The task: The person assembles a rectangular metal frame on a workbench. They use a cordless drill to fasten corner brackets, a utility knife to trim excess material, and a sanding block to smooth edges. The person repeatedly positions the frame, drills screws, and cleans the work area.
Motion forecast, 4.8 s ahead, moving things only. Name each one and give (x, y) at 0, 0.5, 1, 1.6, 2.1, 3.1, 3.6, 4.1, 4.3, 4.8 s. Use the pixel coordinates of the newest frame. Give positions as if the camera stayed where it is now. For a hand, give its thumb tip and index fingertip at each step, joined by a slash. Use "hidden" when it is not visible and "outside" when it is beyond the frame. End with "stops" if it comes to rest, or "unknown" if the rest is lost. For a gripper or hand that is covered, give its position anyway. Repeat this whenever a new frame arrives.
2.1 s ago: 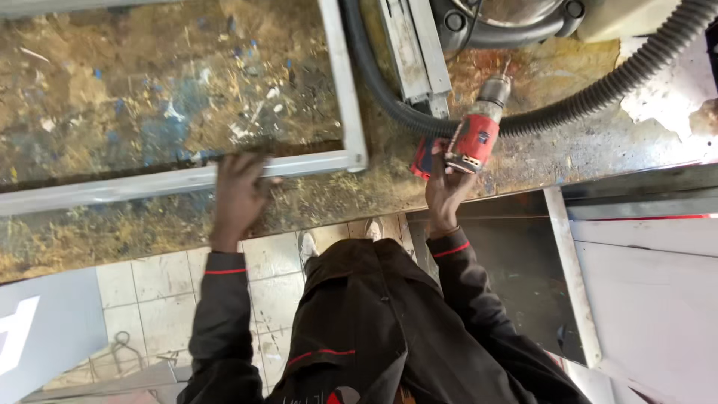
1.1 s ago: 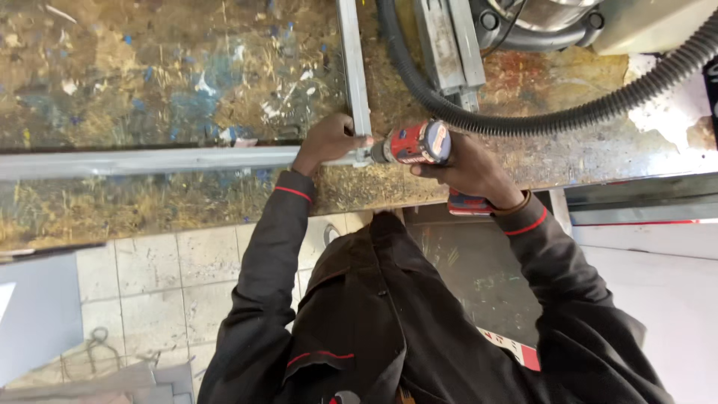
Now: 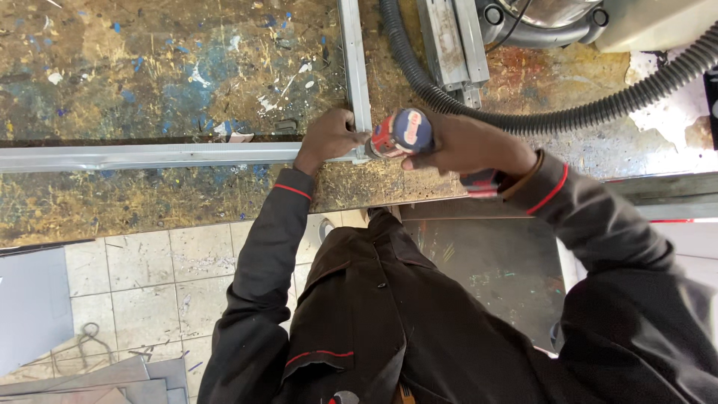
rectangular metal frame: (179, 65) (180, 66) (182, 61) (180, 54) (170, 52) (180, 56) (178, 54) (181, 53) (181, 52) (175, 54)
red cordless drill: (406, 137) (397, 125) (408, 124) (436, 144) (475, 147) (428, 149) (401, 123) (399, 121) (403, 120) (426, 130)
left hand: (376, 137)/(355, 142) (371, 138)/(357, 141) (374, 137)/(349, 139) (374, 158)/(376, 154) (363, 100)/(359, 65) (376, 130)/(349, 102) (377, 128)/(356, 102) (374, 129)/(354, 105) (375, 130)/(350, 95) (378, 152)/(375, 152)
right hand: (405, 174)/(402, 130) (401, 161)/(379, 120) (407, 161)/(401, 142) (429, 181)/(424, 140) (450, 172)/(462, 147) (416, 176)/(426, 162) (397, 160)/(397, 127) (395, 153)/(389, 112) (399, 154)/(393, 112) (412, 165)/(409, 125)

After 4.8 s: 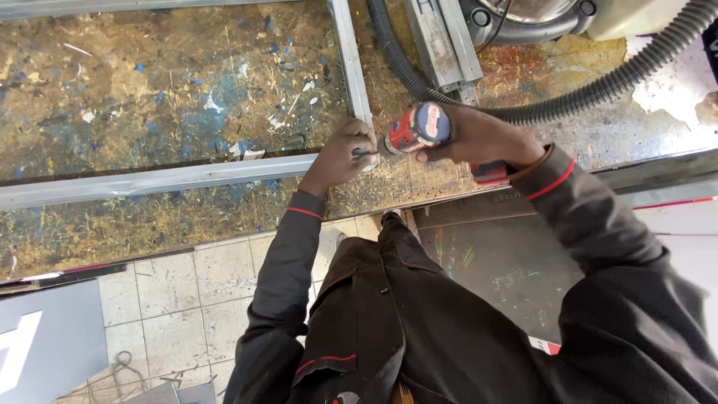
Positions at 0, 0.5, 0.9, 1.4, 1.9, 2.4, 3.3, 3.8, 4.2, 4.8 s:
red cordless drill: (424, 130) (471, 134) (480, 128) (486, 136) (511, 166) (509, 158) (502, 162) (499, 163) stops
black plastic end cap: (294, 143) (294, 143) (294, 133) (299, 114) (300, 130) (306, 152) (360, 189) (380, 164) (370, 159) (416, 177)
left hand: (381, 157)/(379, 157) (382, 117)/(383, 109) (307, 145)/(301, 135) (291, 120)/(298, 104) (298, 138)/(296, 116) (306, 162)/(292, 127) (346, 193)/(347, 171) (359, 163)/(362, 160) (351, 157)/(360, 147) (420, 178)/(415, 170)
right hand: (414, 163)/(408, 128) (439, 162)/(455, 137) (449, 147)/(458, 144) (455, 153)/(459, 154) (478, 166)/(468, 176) (482, 160)/(478, 152) (471, 173)/(475, 179) (472, 165)/(474, 173) (473, 164)/(476, 170) (469, 164)/(473, 167)

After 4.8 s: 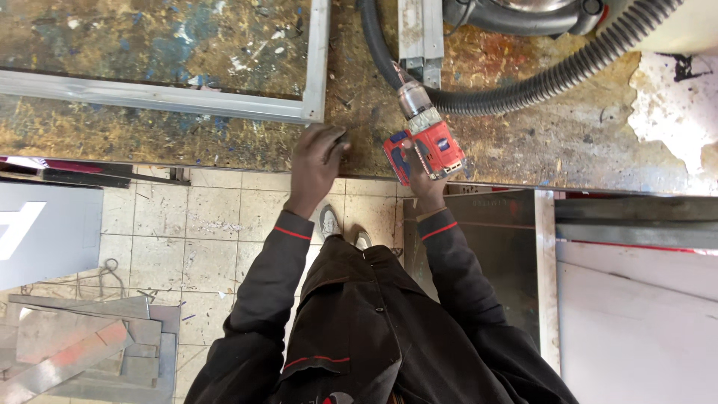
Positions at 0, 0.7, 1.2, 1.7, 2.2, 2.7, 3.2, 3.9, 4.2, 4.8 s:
red cordless drill: (430, 144) (431, 146) (433, 142) (537, 192) (616, 115) (620, 99) stops
orange utility knife: hidden hidden outside outside outside outside outside outside outside (296, 38)
black plastic end cap: (338, 140) (335, 153) (355, 147) (454, 183) (494, 161) (422, 134) (369, 79) (354, 68) (355, 50) (326, 73)
left hand: (349, 145)/(347, 136) (350, 147)/(351, 137) (375, 149)/(376, 136) (464, 203)/(467, 195) (514, 171)/(518, 167) (430, 129)/(434, 125) (342, 85)/(351, 63) outside outside (317, 28)/(327, 33)
right hand: (406, 144)/(411, 147) (407, 141)/(413, 154) (402, 131)/(410, 144) (508, 183)/(511, 189) (601, 101)/(602, 106) (566, 166)/(579, 160) (353, 83)/(354, 73) (356, 61)/(353, 65) (357, 43)/(355, 39) (308, 89)/(312, 52)

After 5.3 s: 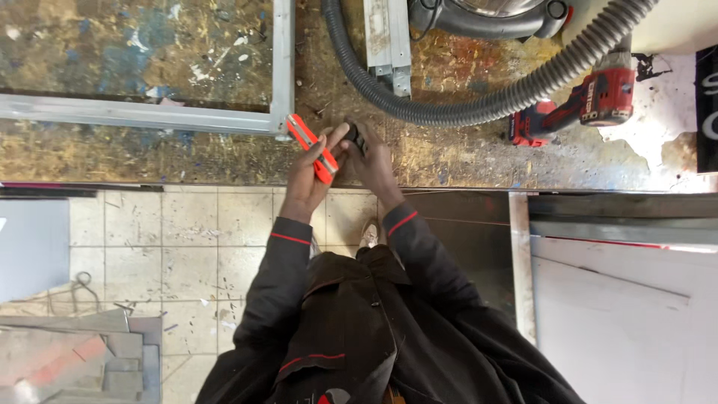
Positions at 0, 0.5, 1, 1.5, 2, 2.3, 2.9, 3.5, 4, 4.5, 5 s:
orange utility knife: (312, 148) (279, 156) (241, 134) (231, 127) (221, 121) (209, 117) (240, 124) (298, 129) (396, 119) (344, 128) (264, 125)
black plastic end cap: (353, 135) (354, 143) (281, 157) (278, 144) (268, 148) (234, 157) (251, 162) (383, 121) (513, 151) hidden hidden
left hand: (325, 140)/(333, 132) (287, 149)/(297, 144) (252, 133)/(257, 135) (252, 124)/(254, 126) (236, 114)/(244, 116) (186, 108)/(219, 110) (229, 112)/(254, 114) (289, 117)/(308, 121) (394, 97)/(407, 109) (335, 112)/(348, 117) (254, 107)/(269, 114)
right hand: (337, 139)/(345, 116) (351, 147)/(354, 116) (283, 162)/(278, 143) (278, 147)/(281, 132) (270, 157)/(265, 138) (240, 186)/(243, 136) (248, 181)/(248, 145) (375, 132)/(381, 111) (509, 163)/(509, 143) outside (342, 141)/(339, 123)

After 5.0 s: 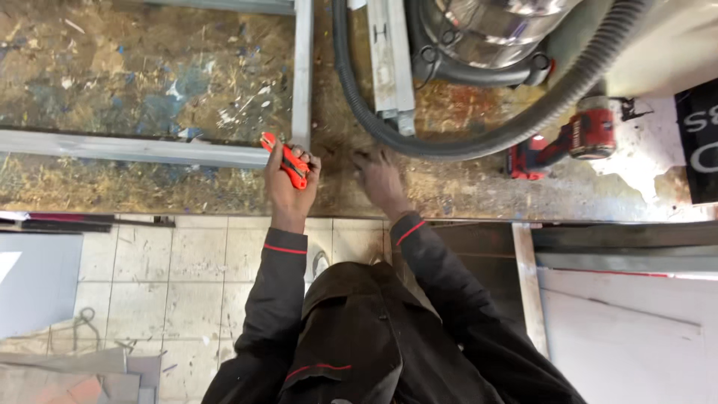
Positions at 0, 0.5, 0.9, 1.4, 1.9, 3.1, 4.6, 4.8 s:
rectangular metal frame: (155, 70) (155, 70) (155, 70) (155, 70) (155, 70) (155, 70) (120, 82) (100, 88)
red cordless drill: (570, 140) (570, 140) (570, 140) (570, 140) (570, 140) (570, 140) (416, 182) (348, 147)
orange utility knife: (285, 160) (295, 155) (287, 132) (286, 124) (363, 160) (518, 104) stops
black plastic end cap: (360, 159) (316, 157) (309, 151) (307, 156) (367, 192) hidden hidden hidden
left hand: (276, 145)/(290, 151) (283, 142)/(296, 147) (282, 127)/(291, 130) (280, 114)/(293, 117) (353, 145)/(383, 154) (390, 177)/(390, 176) (298, 183)/(282, 160) (278, 210)/(264, 180)
right hand: (353, 175)/(352, 159) (320, 169)/(316, 156) (307, 161)/(309, 139) (308, 171)/(309, 147) (370, 168)/(363, 160) (480, 162)/(515, 139) (390, 168)/(378, 193) (322, 152)/(330, 179)

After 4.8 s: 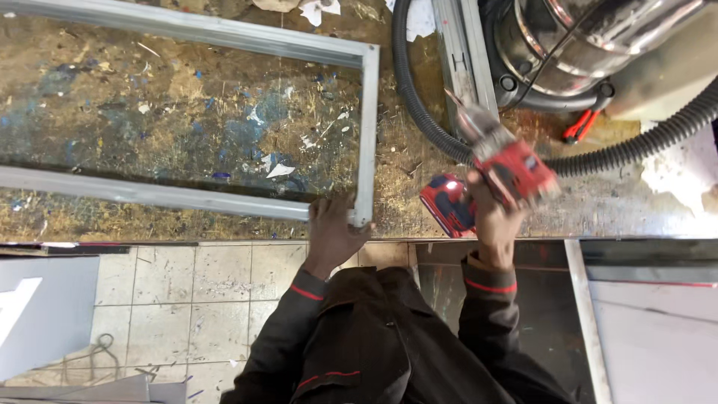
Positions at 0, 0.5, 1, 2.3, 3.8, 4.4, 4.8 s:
rectangular metal frame: (185, 110) (160, 123) (140, 128) (155, 128) (149, 120) (151, 125) (143, 125)
red cordless drill: (503, 174) (468, 122) (413, 45) (373, 11) (382, 20) (418, 48) (389, 33)
left hand: (373, 230)/(355, 201) (346, 232)/(320, 193) (362, 52)/(350, 67) (362, 66)/(343, 67) (362, 39)/(359, 39) (333, 43)/(336, 42) (342, 62)/(342, 45)
right hand: (461, 178)/(467, 204) (443, 136)/(450, 139) (389, 52)/(391, 40) (362, 31)/(362, 30) (365, 48)/(367, 41) (391, 66)/(400, 64) (363, 46)/(374, 51)

